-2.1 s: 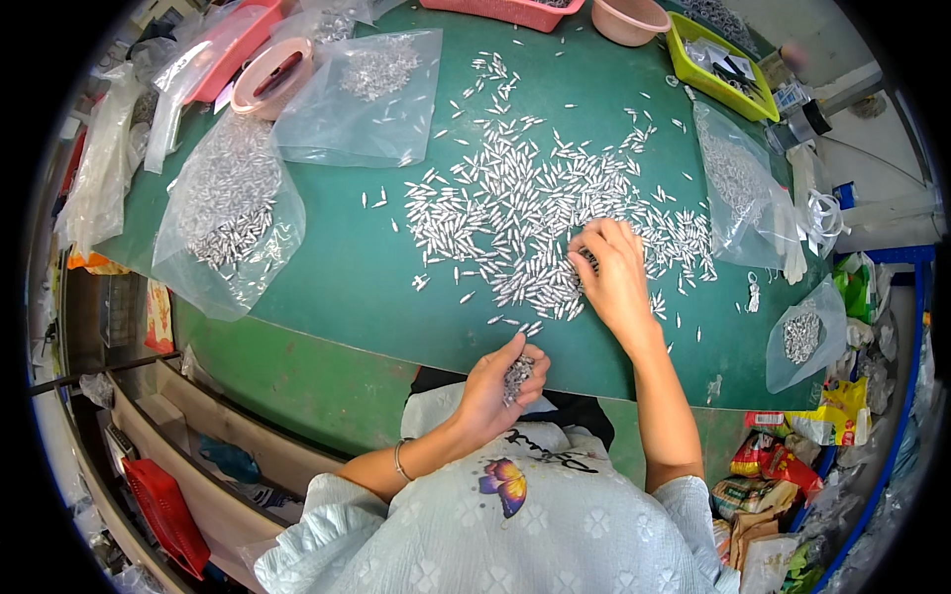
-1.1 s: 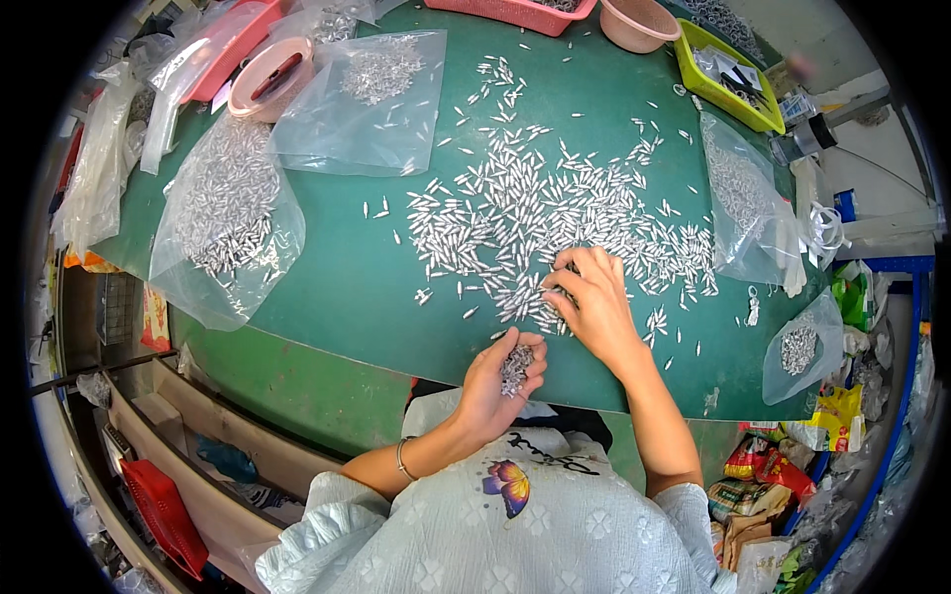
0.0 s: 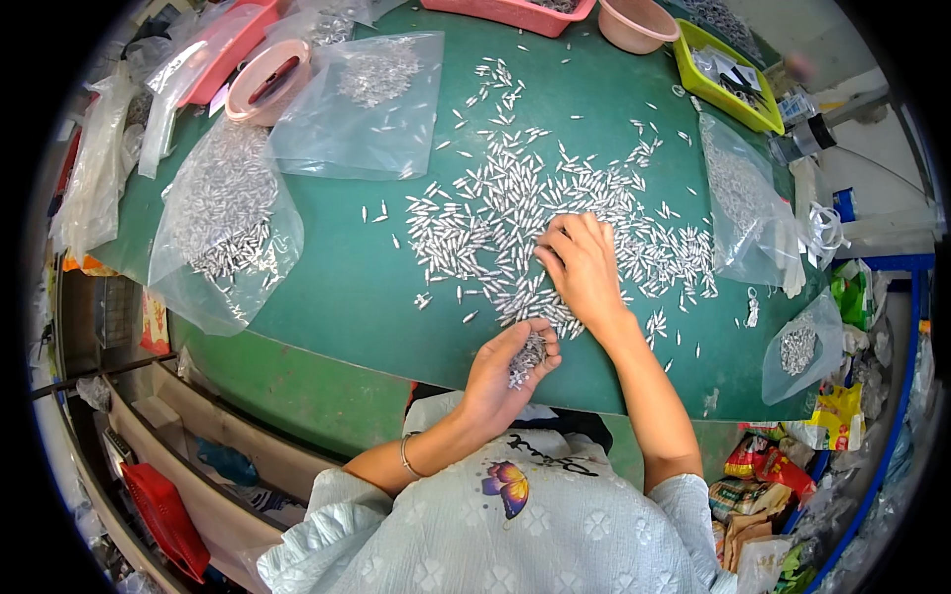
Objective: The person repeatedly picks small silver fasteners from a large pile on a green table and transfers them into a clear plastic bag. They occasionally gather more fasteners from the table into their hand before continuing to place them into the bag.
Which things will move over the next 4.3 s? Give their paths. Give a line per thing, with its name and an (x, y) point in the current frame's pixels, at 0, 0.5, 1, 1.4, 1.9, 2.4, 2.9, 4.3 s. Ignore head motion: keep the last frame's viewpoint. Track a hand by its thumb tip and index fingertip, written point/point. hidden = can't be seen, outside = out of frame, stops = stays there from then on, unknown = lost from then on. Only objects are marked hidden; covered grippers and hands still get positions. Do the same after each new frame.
left hand: (521, 324)/(544, 324) (523, 312)/(545, 316) (534, 329)/(553, 335) (536, 329)/(557, 348) (533, 318)/(555, 322) (537, 323)/(552, 335) (538, 325)/(554, 336) (538, 324)/(558, 322)
right hand: (543, 251)/(545, 242) (590, 236)/(601, 207) (579, 342)/(586, 296) (579, 226)/(588, 214) (584, 276)/(591, 265) (592, 246)/(594, 245) (587, 252)/(591, 238) (597, 268)/(603, 257)

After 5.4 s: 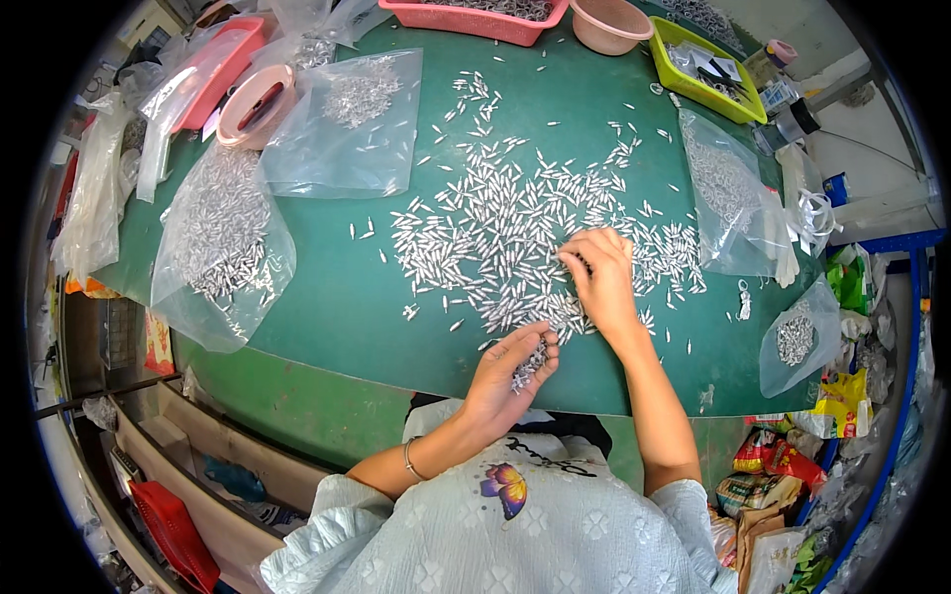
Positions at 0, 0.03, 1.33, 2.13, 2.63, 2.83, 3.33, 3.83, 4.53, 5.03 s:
handful of small silver fasteners: (529, 365) (529, 365) (524, 373) (558, 387) (556, 392) (558, 392) (575, 386) stops
left hand: (533, 336)/(547, 326) (531, 336)/(545, 325) (518, 326)/(537, 346) (558, 346)/(576, 360) (560, 351)/(576, 367) (563, 353)/(577, 367) (577, 350)/(597, 358) stops
right hand: (564, 260)/(567, 254) (565, 261)/(568, 255) (624, 336)/(623, 318) (644, 322)/(650, 316) (635, 311)/(639, 303) (637, 314)/(641, 307) (621, 356)/(624, 343) (642, 327)/(651, 324) (658, 313)/(663, 312) (649, 313)/(659, 307)

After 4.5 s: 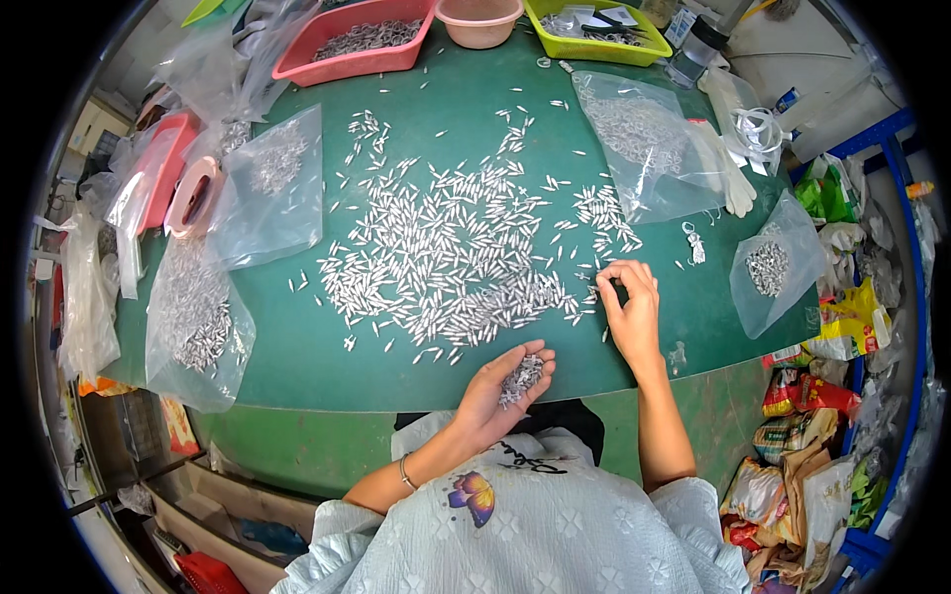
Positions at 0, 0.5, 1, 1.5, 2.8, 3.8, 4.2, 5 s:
right hand: (595, 284)/(601, 281) (585, 286)/(593, 277) (571, 315)/(568, 311) (578, 309)/(579, 305) (580, 296)/(583, 292) (570, 292)/(575, 277) (568, 308)/(566, 299) (550, 304)/(550, 290)

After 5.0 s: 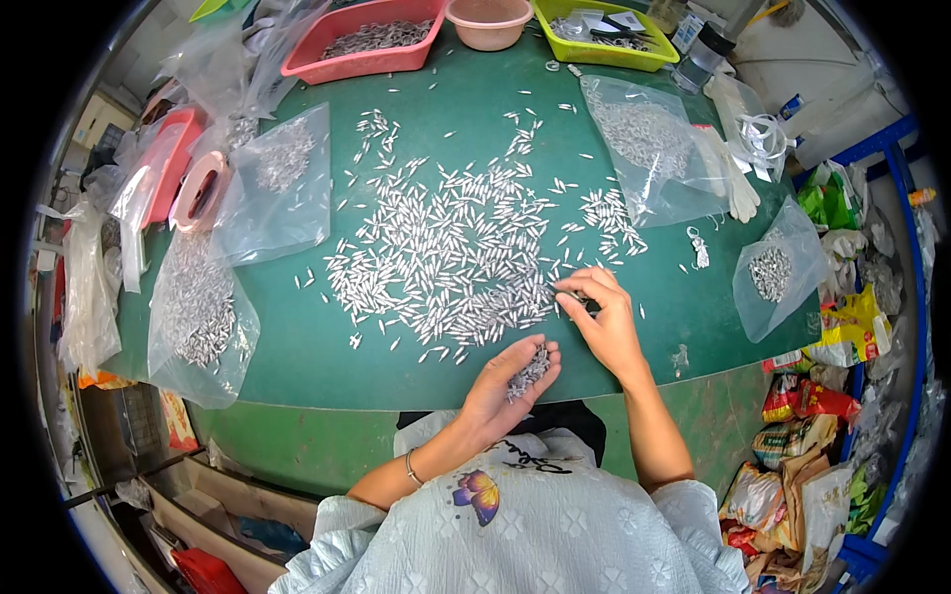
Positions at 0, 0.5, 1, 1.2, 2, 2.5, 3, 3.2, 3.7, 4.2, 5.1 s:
handful of small silver fasteners: (528, 373) (526, 367) (523, 371) (524, 372) (508, 383) (507, 381) (501, 366) (504, 368) (499, 367) (452, 371) (362, 368)
left hand: (527, 344)/(540, 338) (522, 341)/(539, 334) (519, 343)/(538, 336) (519, 344)/(536, 336) (506, 352)/(526, 349) (506, 350)/(525, 346) (492, 339)/(510, 329) (496, 339)/(513, 333) (487, 334)/(504, 340) (438, 336)/(455, 345) (339, 348)/(358, 332)
right hand: (555, 305)/(556, 291) (553, 310)/(553, 306) (543, 320)/(543, 314) (547, 308)/(547, 299) (538, 322)/(536, 307) (518, 287)/(521, 276) (523, 331)/(523, 320) (540, 277)/(541, 264) (535, 277)/(535, 261) (502, 299)/(497, 285) (357, 319)/(354, 309)

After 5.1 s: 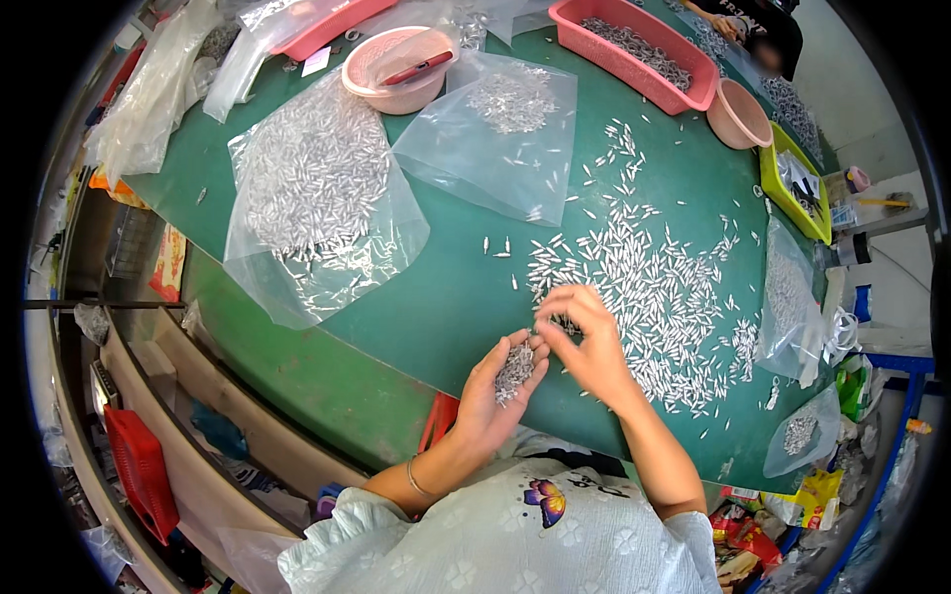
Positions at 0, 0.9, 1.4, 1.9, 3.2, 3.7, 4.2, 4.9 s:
handful of small silver fasteners: (513, 371) (480, 367) (486, 367) (500, 366) (532, 366) (549, 364) (548, 364) (559, 367)
large pile of silver fasteners: (651, 301) (651, 301) (651, 301) (651, 301) (631, 303) stops
left hand: (498, 339)/(522, 332) (460, 329)/(481, 327) (466, 331)/(486, 329) (482, 334)/(504, 327) (532, 335)/(548, 335) (548, 335)/(559, 327) (550, 334)/(561, 323) (567, 334)/(576, 320)
right hand: (542, 325)/(546, 314) (535, 351)/(533, 339) (551, 345)/(551, 335) (549, 348)/(555, 336) (586, 311)/(599, 266) (623, 323)/(628, 300) (615, 243)/(618, 241) (793, 431)/(791, 426)

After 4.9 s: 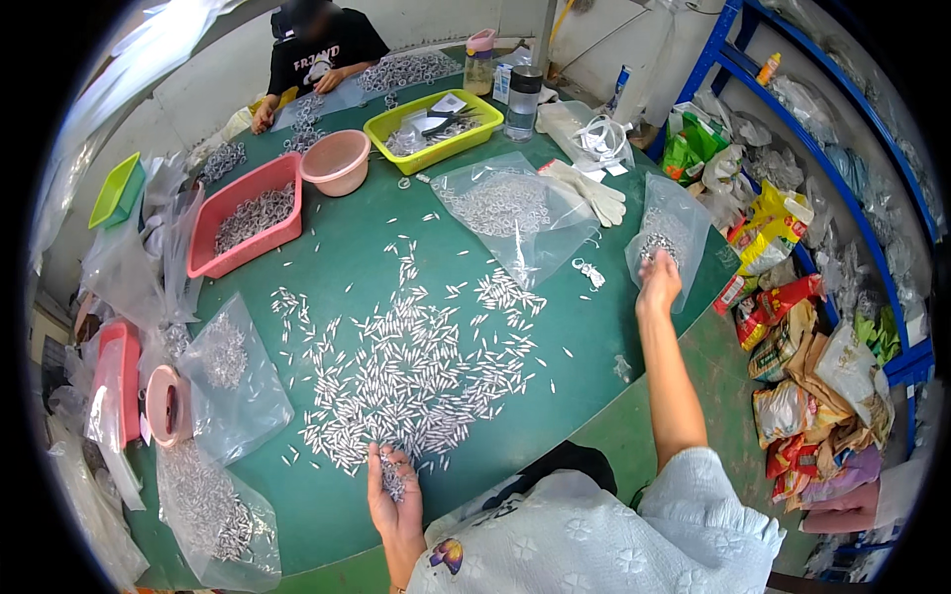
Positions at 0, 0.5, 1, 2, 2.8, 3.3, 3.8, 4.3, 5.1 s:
handful of small silver fasteners: (392, 478) (415, 472) (346, 523) (256, 419) hidden hidden hidden hidden hidden
large pile of silver fasteners: (404, 379) (404, 379) (404, 379) (404, 379) (404, 379) (387, 392) (387, 400) (387, 400) (392, 391)
left hand: (368, 459)/(369, 442) (387, 458)/(397, 447) (322, 521)/(321, 509) (239, 402)/(243, 393) (301, 442)/(281, 430) (456, 441)/(448, 417) (425, 453)/(432, 435) (211, 431)/(210, 421) (438, 445)/(437, 414)
right hand: (650, 254)/(646, 252) (565, 308)/(557, 295) (514, 356)/(502, 353) (516, 362)/(504, 361) (513, 383)/(507, 347) (470, 401)/(465, 390) (464, 420)/(456, 413) (468, 403)/(452, 393) (497, 342)/(484, 312)

